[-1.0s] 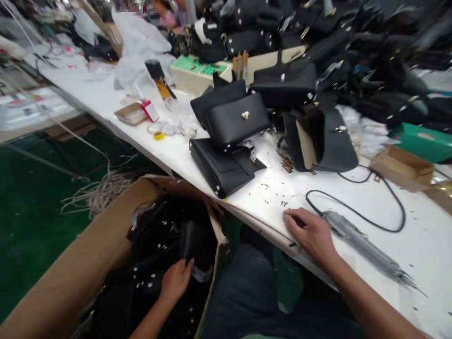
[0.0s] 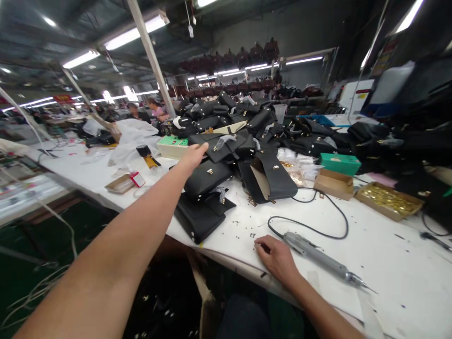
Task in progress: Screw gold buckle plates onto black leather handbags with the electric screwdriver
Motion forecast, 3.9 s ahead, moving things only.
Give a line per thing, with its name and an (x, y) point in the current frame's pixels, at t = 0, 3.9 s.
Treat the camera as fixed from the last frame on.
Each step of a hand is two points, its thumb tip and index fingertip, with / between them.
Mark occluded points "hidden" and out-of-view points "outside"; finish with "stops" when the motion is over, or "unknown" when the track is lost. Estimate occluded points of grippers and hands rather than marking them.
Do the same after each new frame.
black handbag with wrapped handle: (222, 146) (235, 147)
left hand: (206, 142)/(203, 145) (214, 133)/(204, 122)

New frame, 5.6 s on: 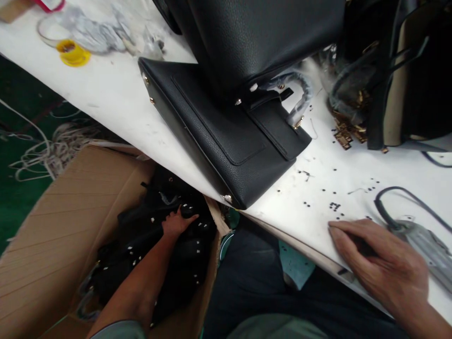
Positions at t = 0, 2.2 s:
right hand: (336, 235)/(331, 229) (383, 242)/(372, 242)

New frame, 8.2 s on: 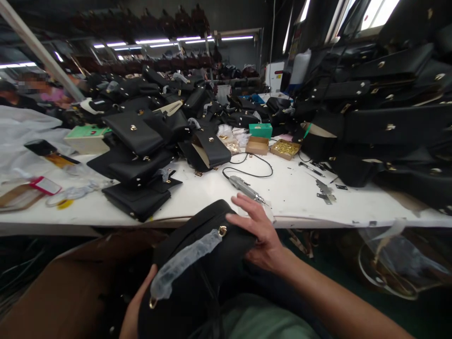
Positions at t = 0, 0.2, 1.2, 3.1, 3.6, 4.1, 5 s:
black handbag with slotted tab: (198, 268) (192, 276) (238, 238) hidden hidden hidden (232, 226)
black handbag with beige lining: (206, 151) (206, 151) (206, 151) (199, 147) (211, 117) (217, 128) (217, 128)
left hand: (163, 269)/(174, 257) (151, 270)/(167, 269) (223, 231)/(223, 225) unknown
right hand: (230, 249)/(226, 218) (238, 248)/(231, 237) (250, 229)/(248, 239) (211, 148)/(213, 150) (214, 121)/(219, 121) (210, 159)/(211, 159) (217, 177)/(214, 178)

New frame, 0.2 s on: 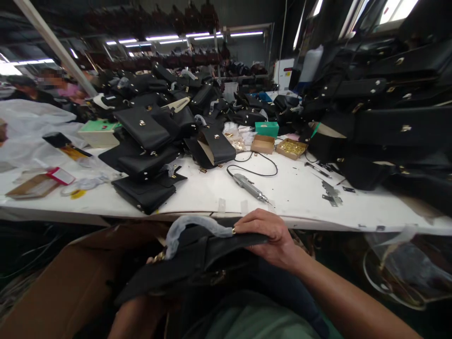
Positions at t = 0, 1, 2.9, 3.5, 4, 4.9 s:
black handbag with slotted tab: (194, 268) (240, 235) hidden hidden hidden (234, 223)
black handbag with beige lining: (212, 148) (212, 148) (204, 144) (218, 114) (222, 125) (222, 125)
left hand: (155, 260)/(170, 260) (225, 227)/(225, 222) unknown
right hand: (240, 244)/(234, 233) (252, 227)/(249, 237) (216, 145)/(218, 147) (220, 118)/(225, 119) (215, 156)/(216, 156) (221, 175)/(218, 175)

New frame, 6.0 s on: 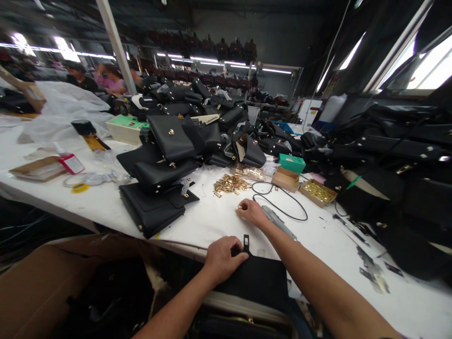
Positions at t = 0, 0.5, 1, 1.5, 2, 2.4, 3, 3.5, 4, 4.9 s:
black handbag with slotted tab: (247, 297) (245, 299) (248, 300) (248, 299) (247, 300) (246, 303) (252, 306) stops
gold buckle plate: (239, 207) (235, 224) (235, 228) (238, 225) stops
gold buckle plate: hidden (239, 225) (244, 222) (247, 216) (249, 220) (254, 225) (253, 231) (254, 237) stops
left hand: (244, 255)/(241, 253) (244, 256)/(241, 239) (245, 255)/(242, 230) (245, 254)/(242, 230) (245, 252)/(245, 240) (246, 252)/(245, 235) (252, 245)/(253, 243) (253, 243)/(253, 244) (252, 241)/(252, 242) (251, 241)/(249, 238)
right hand: (239, 211)/(240, 210) (238, 218)/(239, 221) (242, 212)/(244, 215) (250, 208)/(249, 211) (252, 220)/(250, 216) (255, 225)/(253, 219) (255, 240)/(252, 228) (257, 233)/(252, 232) (257, 236)/(256, 235) (256, 234)/(255, 239)

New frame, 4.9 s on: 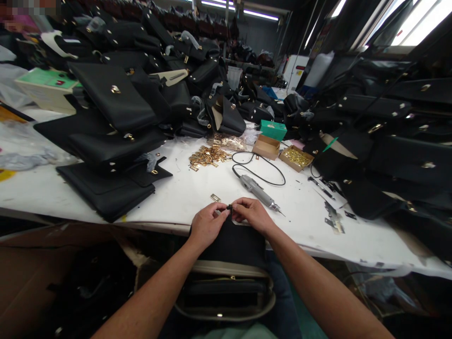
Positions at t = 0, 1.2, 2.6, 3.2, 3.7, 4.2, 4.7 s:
black handbag with slotted tab: (227, 266) (228, 269) (232, 278) (232, 274) stops
gold buckle plate: (230, 208) (230, 208) (232, 218) stops
left hand: (227, 211)/(227, 209) (227, 211)/(228, 211) (226, 234)/(231, 232) (225, 234)/(232, 227) stops
right hand: (232, 205)/(232, 210) (232, 209)/(229, 211) (231, 215)/(232, 216) (232, 213)/(230, 215) (235, 219)/(231, 213) stops

